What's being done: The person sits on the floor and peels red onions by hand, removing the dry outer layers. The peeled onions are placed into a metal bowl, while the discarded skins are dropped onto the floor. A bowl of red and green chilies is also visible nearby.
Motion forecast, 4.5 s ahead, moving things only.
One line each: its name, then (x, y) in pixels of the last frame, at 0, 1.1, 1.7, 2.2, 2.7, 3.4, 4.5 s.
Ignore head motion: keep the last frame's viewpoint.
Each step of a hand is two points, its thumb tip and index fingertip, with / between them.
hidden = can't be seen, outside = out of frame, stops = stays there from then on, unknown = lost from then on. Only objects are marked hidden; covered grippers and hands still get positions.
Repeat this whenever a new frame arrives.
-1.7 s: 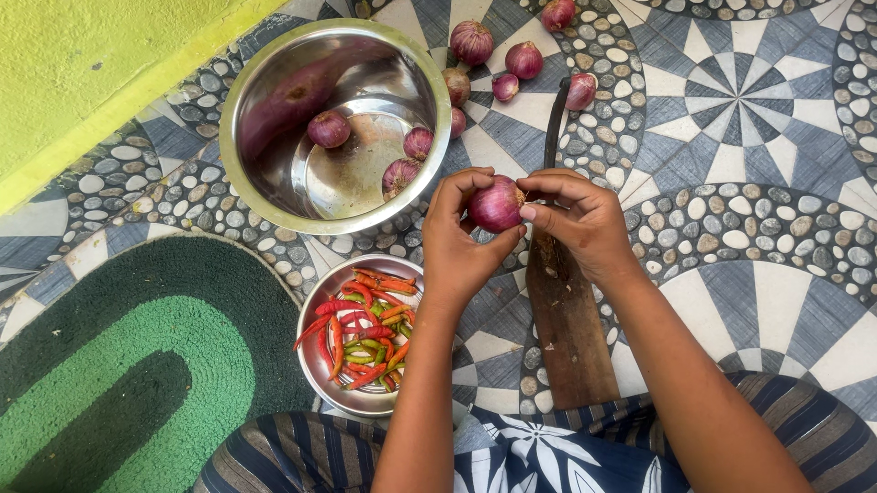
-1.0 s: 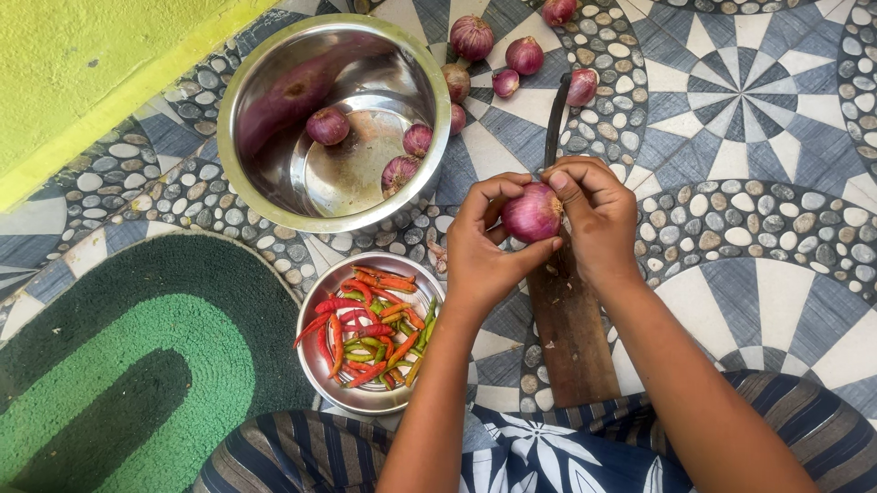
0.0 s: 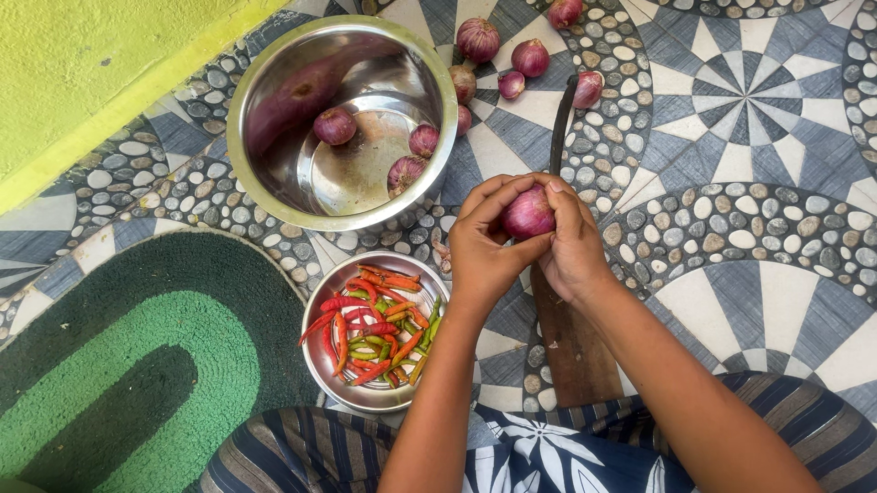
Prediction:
red onion: (529, 212) (502, 216) (499, 219) (501, 219) (504, 219) (504, 221) (510, 212)
left hand: (552, 239)/(530, 180) (514, 233)/(506, 185) (514, 236)/(509, 189) (513, 238)/(510, 188) (516, 241)/(513, 190) (512, 238)/(514, 190) (517, 226)/(505, 178)
right hand: (557, 184)/(527, 177) (526, 204)/(514, 189) (523, 218)/(515, 193) (520, 221)/(514, 193) (526, 215)/(517, 192) (522, 218)/(515, 195) (573, 174)/(555, 190)

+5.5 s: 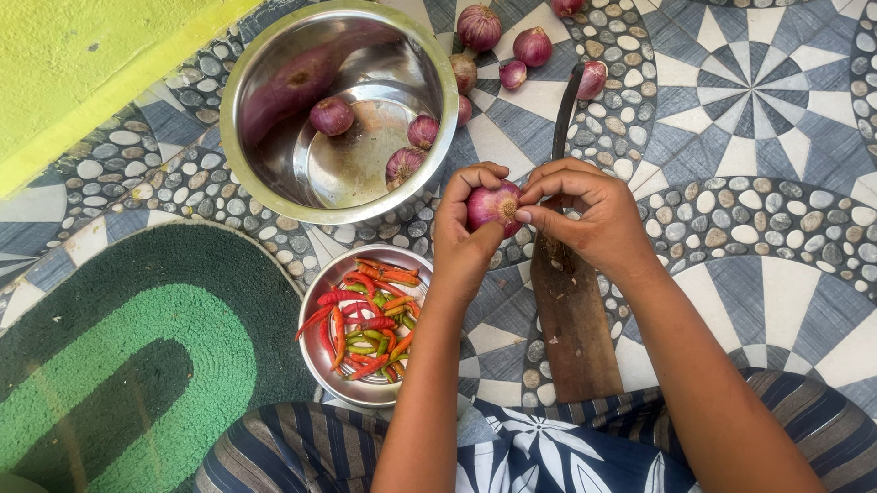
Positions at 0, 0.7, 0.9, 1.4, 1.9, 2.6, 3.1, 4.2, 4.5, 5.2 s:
left hand: (498, 224)/(497, 186) (495, 223)/(486, 173) (492, 222)/(480, 167) (501, 223)/(493, 167) (499, 231)/(499, 173) (501, 233)/(504, 177) (497, 225)/(492, 170) (497, 229)/(498, 174) stops
right hand: (521, 215)/(524, 199) (519, 216)/(522, 210) (518, 224)/(523, 201) (509, 223)/(511, 189) (514, 228)/(517, 210) (520, 229)/(516, 212) (534, 204)/(537, 185) (518, 222)/(516, 192) (519, 221)/(518, 198) (518, 224)/(523, 208)

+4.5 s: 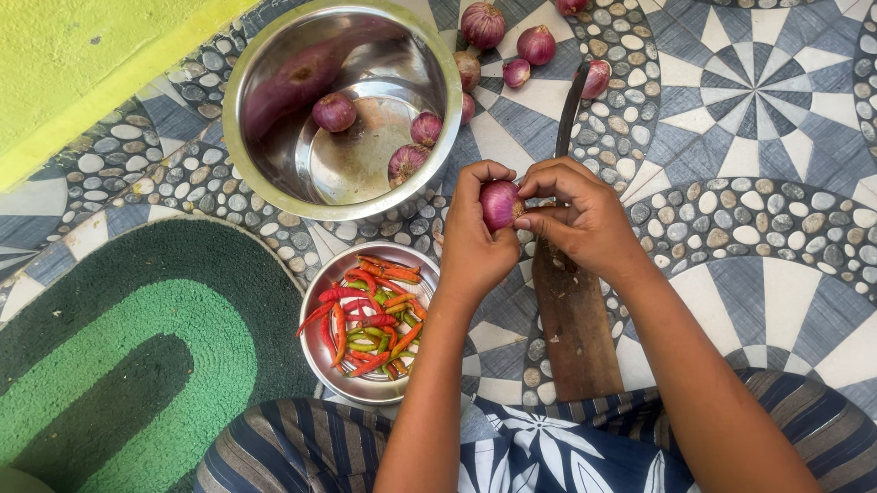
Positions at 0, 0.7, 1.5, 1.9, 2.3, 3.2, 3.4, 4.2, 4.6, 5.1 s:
left hand: (501, 224)/(501, 172) (502, 229)/(503, 174) (505, 228)/(508, 178) (509, 227)/(510, 182) (514, 208)/(495, 184) (487, 177)/(487, 190) (476, 179)/(491, 184) (493, 197)/(497, 179) (489, 208)/(488, 172) (522, 216)/(502, 173)
right hand: (521, 220)/(521, 198) (521, 223)/(525, 207) (523, 221)/(527, 205) (520, 228)/(531, 215) (517, 209)/(523, 198) (509, 213)/(497, 187) (513, 208)/(505, 187) (534, 186)/(524, 188) (560, 175)/(535, 191) (536, 186)/(532, 190)

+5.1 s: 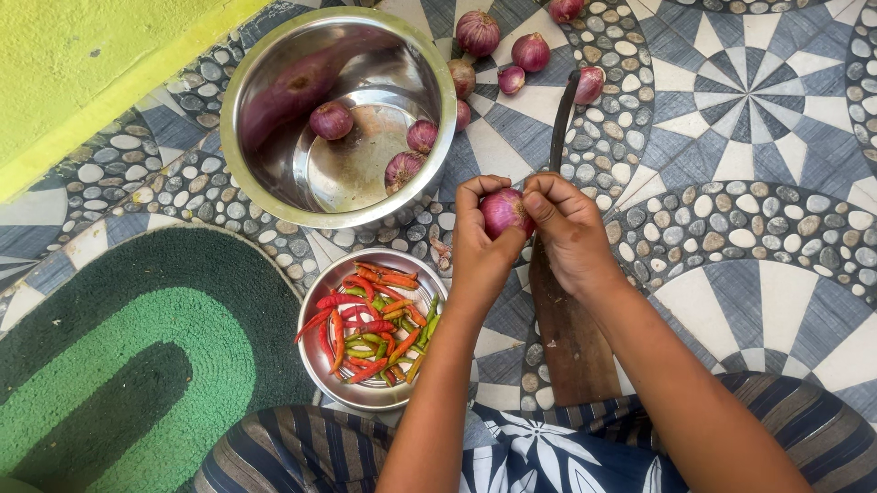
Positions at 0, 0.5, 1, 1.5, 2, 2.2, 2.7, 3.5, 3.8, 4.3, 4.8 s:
red onion: (506, 214) (498, 209) (397, 122) (364, 131) stops
pinkish red onion: (462, 115) (462, 115) (462, 115) (473, 198) (480, 250) (542, 264) (545, 219) (539, 223) (536, 220) (522, 223) (459, 169)
left hand: (520, 224)/(499, 182) (507, 195)/(491, 179) (380, 168)/(360, 151) (396, 178)/(371, 147) (473, 181)/(463, 161) (549, 208)/(530, 181) (551, 235)/(529, 188) (536, 207)/(526, 199) (537, 210)/(521, 198) (514, 204)/(518, 199) (452, 171)/(437, 154)
right hand: (533, 195)/(529, 198) (573, 168)/(542, 187) (583, 169)/(547, 188) (495, 149)/(498, 103) (495, 256)/(498, 233) (557, 241)/(549, 219) (573, 203)/(554, 201) (544, 246)/(545, 188) (542, 248)/(540, 209) (549, 236)/(538, 223) (538, 234)/(536, 238)

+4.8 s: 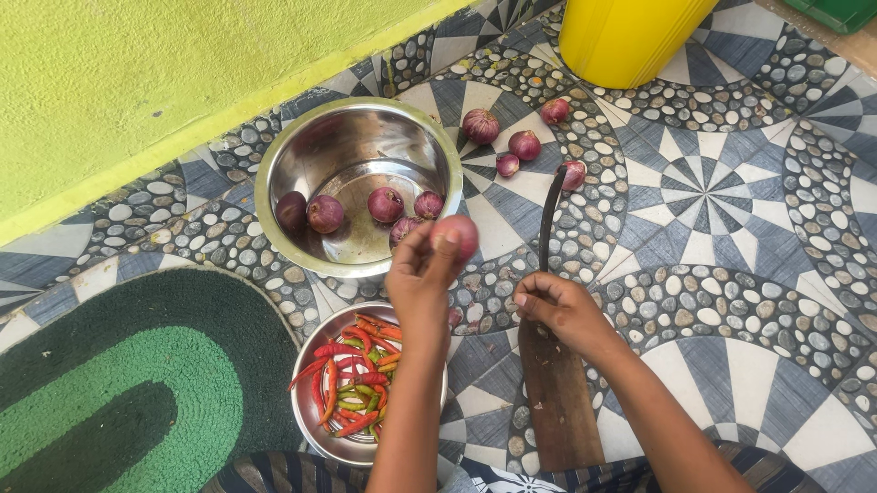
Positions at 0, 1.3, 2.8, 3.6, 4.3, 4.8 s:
pinkish red onion: (455, 238) (346, 259) stops
large striped red onion: (480, 126) (498, 128) (480, 260) stops
red onion: (525, 145) (525, 145) (558, 253) (561, 290) (551, 263) (543, 282)
small red onion: (507, 164) (507, 164) (531, 250) (519, 261) stops
pale pink onion: (571, 174) (571, 174) (579, 234) hidden hidden hidden
left hand: (450, 238)/(437, 225) (427, 245)/(433, 234) (499, 338)/(486, 274) (504, 309)/(477, 275) (471, 281)/(495, 283) (467, 273)/(497, 282)
right hand: (518, 298)/(516, 303) (467, 159)/(470, 149) (547, 265)/(556, 237) (579, 296)/(563, 268) (563, 254)/(540, 253) (551, 260)/(529, 268)

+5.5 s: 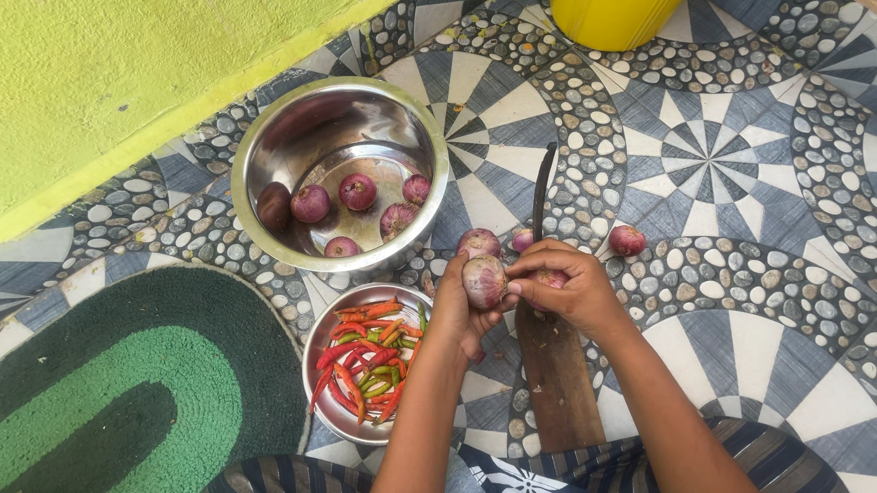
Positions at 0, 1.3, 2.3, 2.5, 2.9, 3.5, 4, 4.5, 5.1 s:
pale brownish onion: (484, 281) (417, 158) (373, 172) stops
large striped red onion: (480, 245) (480, 245) (480, 245) (480, 245) (480, 245) (475, 266) (353, 198) (365, 221) (376, 241)
red onion: (551, 277) (554, 274) (501, 277) (467, 239) (304, 203) stops
small red onion: (522, 240) (522, 240) (522, 240) (522, 240) (522, 240) (522, 240) (522, 240) (554, 242) (521, 251)
left hand: (464, 250)/(499, 267) (340, 241)/(404, 200) (530, 295)/(476, 259) (499, 250)/(447, 232) (412, 231)/(380, 202) (486, 250)/(459, 244) (392, 227)/(319, 221) (427, 233)/(387, 198) (474, 228)/(480, 217)
right hand: (516, 288)/(513, 273) (567, 225)/(532, 238) (538, 260)/(533, 260) (539, 258)/(533, 250) (510, 286)/(503, 263) (515, 239)/(497, 241) (555, 257)/(547, 218) (552, 246)/(567, 231) (581, 220)/(579, 193)

